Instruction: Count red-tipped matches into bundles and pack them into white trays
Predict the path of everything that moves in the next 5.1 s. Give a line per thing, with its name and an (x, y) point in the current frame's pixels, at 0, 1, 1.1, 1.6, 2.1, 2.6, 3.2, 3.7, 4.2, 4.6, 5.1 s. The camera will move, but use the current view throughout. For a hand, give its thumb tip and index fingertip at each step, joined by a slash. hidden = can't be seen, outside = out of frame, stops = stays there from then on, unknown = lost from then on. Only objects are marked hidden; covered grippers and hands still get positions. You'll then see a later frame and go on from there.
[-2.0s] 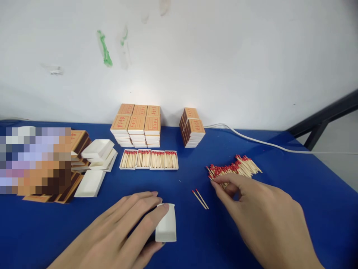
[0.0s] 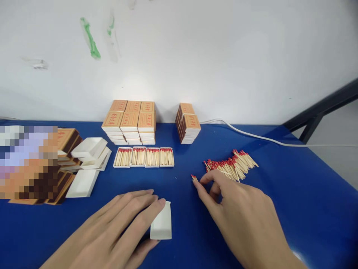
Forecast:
red-tipped match: hidden hidden hidden hidden hidden (208, 177) (201, 183) hidden hidden hidden hidden
red-tipped match: hidden hidden hidden hidden hidden hidden hidden hidden hidden (211, 177) (200, 177)
left hand: (150, 238)/(164, 206) (149, 237)/(164, 203) (149, 238)/(164, 204) (150, 238)/(165, 203) (155, 236)/(163, 199) (154, 236)/(163, 196) (155, 236)/(163, 197) (156, 234)/(163, 197) (155, 236)/(163, 197) (153, 234)/(164, 200) (161, 239)/(165, 194)
right hand: (200, 179)/(204, 188) (225, 179)/(218, 183) (224, 180)/(217, 184) (215, 182)/(212, 185) (208, 179)/(210, 188) (223, 183)/(219, 188) (212, 185)/(210, 189) (215, 184)/(214, 190) (216, 184)/(210, 187) (225, 180)/(217, 183) (207, 182)/(207, 186)

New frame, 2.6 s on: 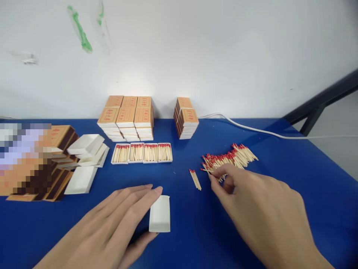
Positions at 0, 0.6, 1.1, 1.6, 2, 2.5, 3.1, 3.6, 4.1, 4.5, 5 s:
red-tipped match: (207, 171) (200, 177) hidden hidden hidden hidden hidden hidden hidden hidden hidden
red-tipped match: hidden hidden hidden hidden (209, 172) (198, 172) hidden hidden hidden hidden hidden
red-tipped match: hidden hidden hidden hidden hidden hidden hidden (208, 168) (199, 178) (197, 182) (197, 182)
left hand: (152, 230)/(161, 191) (153, 230)/(161, 192) (154, 228)/(161, 192) (153, 230)/(161, 192) (151, 228)/(162, 194) (159, 233)/(163, 189) (152, 230)/(160, 194) stops
right hand: (222, 177)/(218, 182) (210, 179)/(209, 183) (214, 178)/(213, 184) (214, 178)/(208, 181) (223, 174)/(216, 177) (206, 176)/(206, 180) (208, 176)/(205, 186) (223, 173)/(214, 171) (209, 181)/(206, 185) (210, 171)/(209, 180) (216, 169)/(216, 178)

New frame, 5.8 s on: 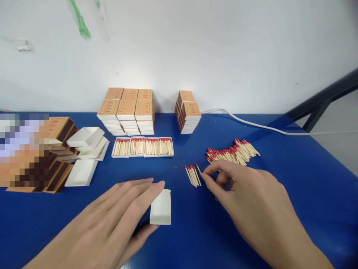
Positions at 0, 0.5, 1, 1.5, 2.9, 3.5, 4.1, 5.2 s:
pinch of red-tipped matches: hidden hidden hidden hidden (204, 167) (203, 170) (202, 178) (203, 179)
right hand: (206, 175)/(206, 183) (224, 166)/(217, 166) (224, 171)/(216, 171) (218, 169)/(214, 173) (214, 171)/(213, 178) (208, 173)/(211, 181) (210, 177)/(211, 187) (210, 167)/(213, 179)

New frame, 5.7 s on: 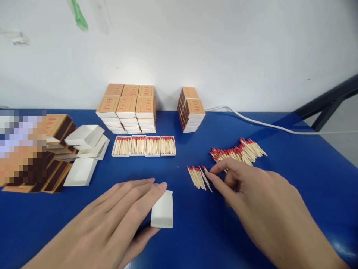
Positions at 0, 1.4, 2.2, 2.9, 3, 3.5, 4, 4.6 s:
right hand: (211, 168)/(215, 180) (211, 170)/(215, 182) (206, 180)/(215, 175) (215, 169)/(199, 168) (215, 168)/(202, 172) (212, 180)/(187, 168) (199, 179)/(184, 174) (198, 173)/(195, 178)

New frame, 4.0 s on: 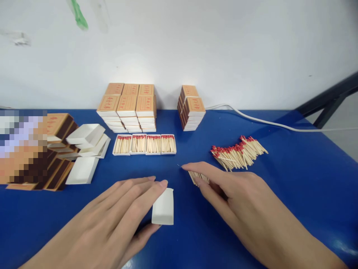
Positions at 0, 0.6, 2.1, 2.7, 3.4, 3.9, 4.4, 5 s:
red-tipped match: hidden hidden (217, 159) (204, 169) hidden hidden hidden hidden
right hand: (199, 177)/(184, 172) (199, 171)/(196, 176) (228, 159)/(232, 170) (208, 171)/(214, 182) (214, 171)/(220, 180) (215, 169)/(217, 180) (215, 169)/(218, 181) (212, 172)/(219, 183)

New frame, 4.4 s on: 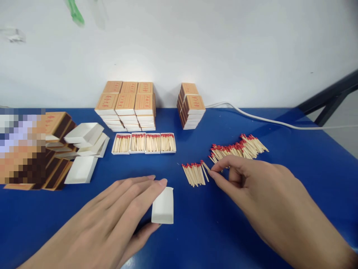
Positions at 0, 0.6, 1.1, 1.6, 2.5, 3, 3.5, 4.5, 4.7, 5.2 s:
red-tipped match: hidden hidden hidden hidden hidden (215, 158) (208, 165) (207, 173) hidden hidden
left hand: (153, 222)/(165, 186) (153, 219)/(164, 185) (152, 221)/(163, 187) (154, 220)/(165, 186) (154, 220)/(164, 185) (153, 221)/(165, 187) (154, 220)/(165, 185) (169, 229)/(169, 184) (164, 225)/(169, 183) (155, 218)/(165, 185)
right hand: (215, 167)/(218, 180) (212, 171)/(219, 182) (210, 172)/(216, 186) (211, 172)/(214, 186) (218, 166)/(217, 172) (225, 162)/(222, 164) (218, 168)/(220, 175) (224, 164)/(222, 164) (225, 163)/(221, 162) (226, 161)/(222, 161)

